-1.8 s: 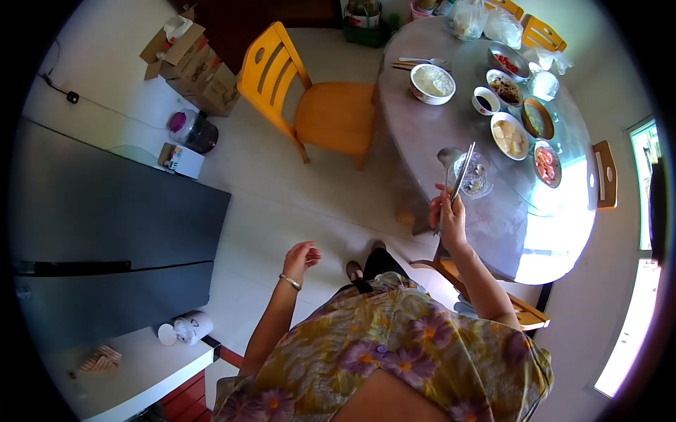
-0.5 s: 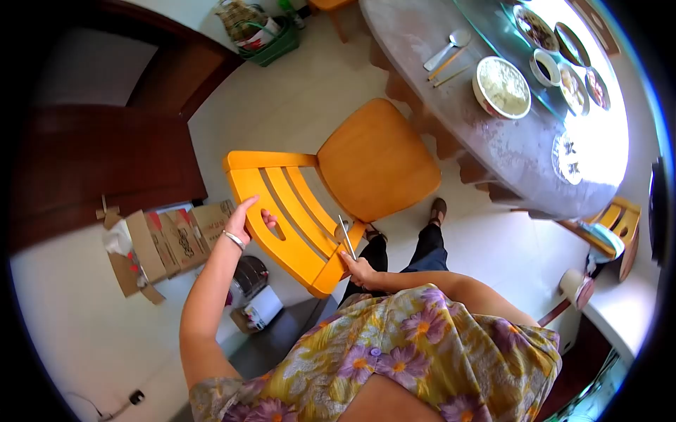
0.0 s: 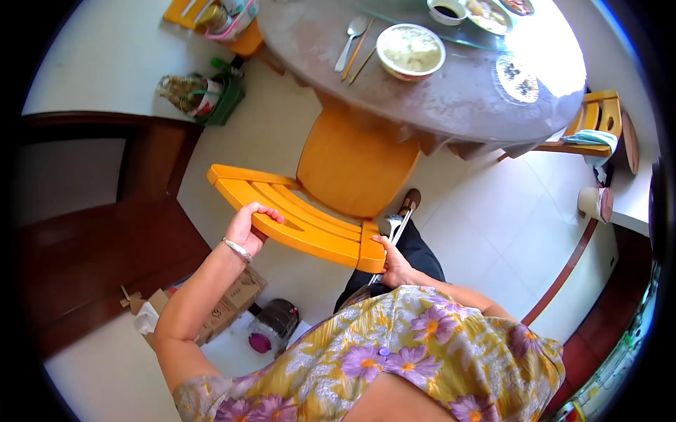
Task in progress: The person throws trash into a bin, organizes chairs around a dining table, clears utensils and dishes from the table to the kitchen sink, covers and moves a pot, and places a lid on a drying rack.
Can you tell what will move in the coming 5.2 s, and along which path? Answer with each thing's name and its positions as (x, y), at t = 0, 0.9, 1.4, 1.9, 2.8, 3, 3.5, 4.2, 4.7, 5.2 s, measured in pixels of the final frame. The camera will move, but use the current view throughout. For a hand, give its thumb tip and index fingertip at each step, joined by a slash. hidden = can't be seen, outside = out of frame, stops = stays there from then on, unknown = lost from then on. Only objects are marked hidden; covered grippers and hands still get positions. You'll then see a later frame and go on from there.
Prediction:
yellow wooden chair: (327, 198) (359, 177) (338, 158) (318, 138) stops
metal spoon and silver chopsticks: (393, 234) (467, 250) (435, 220) (449, 253) (563, 138) (604, 219) (603, 324) (613, 307) (613, 341) (635, 311)
metal spoon and wooden chopsticks: (356, 47) (356, 47) (356, 47) (356, 47) (492, 140) (533, 194) (560, 307) (569, 291) (583, 330) (612, 304)
clear glass plate: (517, 78) (517, 78) (517, 78) (517, 78) (517, 78) (517, 78) (517, 78) (614, 118) (625, 232) (628, 216)
left hand: (262, 209)/(266, 210) (304, 190)/(312, 185) (272, 158)/(280, 157) (336, 63)/(310, 43) (495, 185)/(510, 144) (565, 286)/(600, 232) (523, 91)/(516, 91) (641, 126)/(639, 119) (644, 241)/(642, 235) (643, 221)/(641, 218)
right hand: (374, 238)/(375, 249) (453, 232)/(446, 241) (418, 197)/(405, 196) (442, 243)/(426, 237) (527, 128)/(514, 143) (594, 218)/(577, 232) (599, 322)/(588, 329) (614, 301)/(609, 304) (615, 336)/(612, 337) (636, 308)/(633, 309)

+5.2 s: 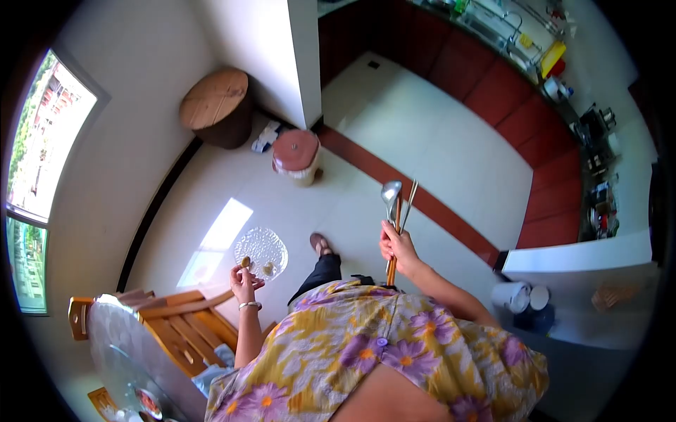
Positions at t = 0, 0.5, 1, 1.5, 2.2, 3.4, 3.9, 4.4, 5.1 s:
metal spoon and silver chopsticks: (395, 213) (378, 142) (327, 98) (339, 109) (308, 106) (176, 269) (162, 299) (214, 294) (413, 213)
metal spoon and wooden chopsticks: (395, 225) (383, 160) (339, 109) (337, 109) (320, 112) (204, 254) (190, 282) (246, 287) (412, 230)
clear glass plate: (260, 254) (242, 187) (275, 173) (292, 158) (285, 177) outside outside outside hidden
left hand: (245, 266)/(243, 264) (228, 199)/(227, 198) (262, 186)/(262, 186) (283, 166)/(283, 170) (280, 189)/(280, 193) outside outside outside (233, 213)/(232, 211)
right hand: (386, 220)/(388, 236) (369, 144)/(370, 156) (324, 102)/(331, 107) (337, 113)/(343, 117) (308, 112)/(316, 114) (182, 278)/(191, 279) (170, 309)/(179, 313) (215, 305)/(225, 315) (400, 219)/(396, 235)

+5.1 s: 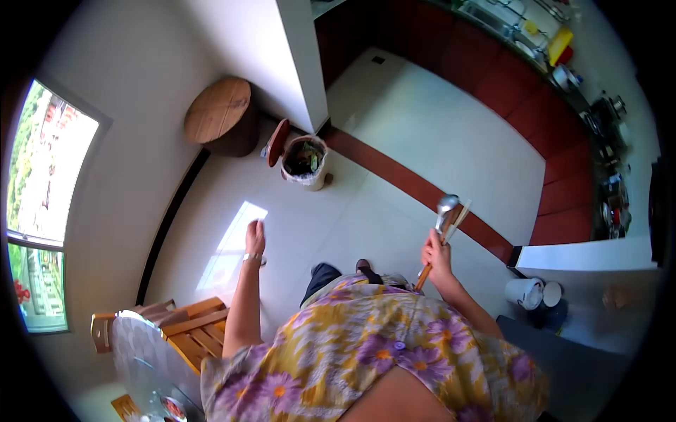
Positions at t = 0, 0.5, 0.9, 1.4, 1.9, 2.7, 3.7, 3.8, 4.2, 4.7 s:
metal spoon and silver chopsticks: (446, 224) (447, 177) (437, 141) (479, 96) (494, 68) (538, 59) (529, 54) (526, 54) (521, 56) (521, 51)
metal spoon and wooden chopsticks: (441, 236) (440, 177) (433, 139) (480, 92) (498, 63) (540, 56) (532, 53) (530, 53) (526, 54) (525, 49)
pink trash bin lid: (278, 142) (278, 140) (296, 146) (338, 95) hidden hidden hidden hidden hidden hidden
left hand: (259, 221)/(257, 219) (271, 141)/(263, 144) (300, 154)/(294, 154) (382, 95)/(381, 100) (393, 84)/(390, 88) (467, 49)/(466, 50) (466, 35)/(465, 36) (467, 35)/(465, 38) (471, 37)/(472, 40) (472, 41)/(472, 45)
right hand: (433, 230)/(429, 244) (434, 167)/(430, 179) (424, 129)/(422, 137) (476, 82)/(473, 89) (497, 55)/(493, 59) (538, 51)/(538, 53) (533, 50)/(533, 51) (531, 50)/(531, 51) stops

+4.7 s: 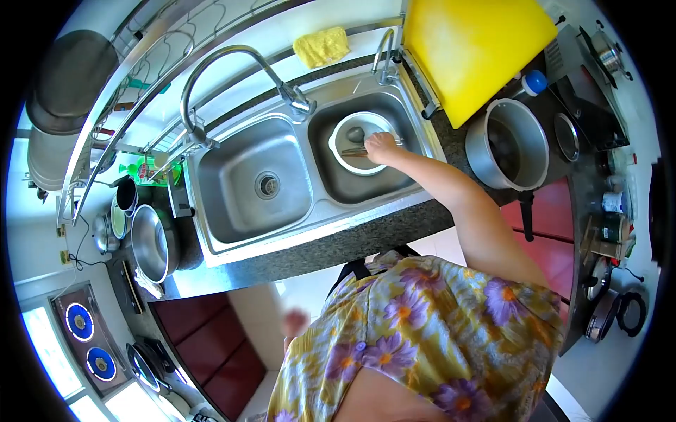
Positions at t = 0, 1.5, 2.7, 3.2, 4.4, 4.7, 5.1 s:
metal pressure cooker pot: (507, 146) (509, 175) (247, 234) (245, 237) (212, 230) stops
left hand: (289, 309)/(295, 306) (377, 208)/(380, 205) unknown
right hand: (373, 153)/(374, 150) (541, 212)/(532, 216) (273, 254)/(276, 263) (272, 246)/(277, 258) (245, 238)/(246, 251) (244, 238)/(243, 253) (243, 241)/(241, 255)

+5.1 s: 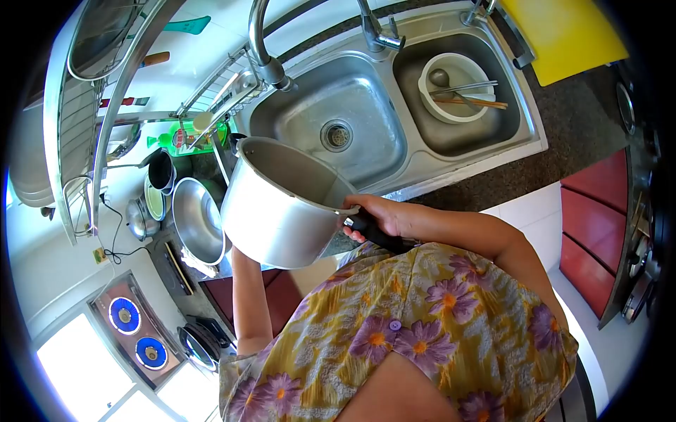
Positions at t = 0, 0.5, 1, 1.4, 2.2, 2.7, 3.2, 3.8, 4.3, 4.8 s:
metal pressure cooker pot: (287, 200) (290, 215) (339, 201) (371, 196) (429, 206) (575, 232) (615, 213) (641, 201) hidden hidden
right hand: (343, 206)/(342, 224) (350, 219)/(350, 232) (397, 220)/(398, 225) (428, 227)/(430, 224) (482, 246)/(484, 223) (570, 274)/(566, 262) (602, 257)/(598, 248) (624, 251)/(632, 249) (644, 214)/(648, 213) (646, 250)/(650, 259)

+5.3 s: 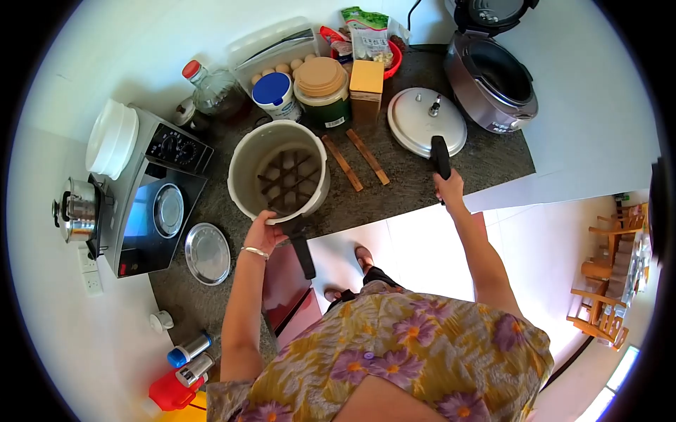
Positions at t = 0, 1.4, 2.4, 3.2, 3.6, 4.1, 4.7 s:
metal pressure cooker pot: (279, 172) (270, 195) (268, 188) hidden hidden hidden hidden
pressure cooker lid with black handle: (427, 123) (249, 184) (205, 299) (205, 299) hidden hidden hidden
round steel plate: (208, 253) (208, 253) (208, 253) (238, 368) outside outside outside
left hand: (271, 212)/(279, 212) (297, 243)/(291, 231) (266, 358)/(268, 351) (303, 393)/(303, 385) outside outside outside
right hand: (435, 177)/(441, 179) (317, 217)/(324, 209) (220, 247)/(232, 241) (240, 361)/(245, 359) outside outside outside

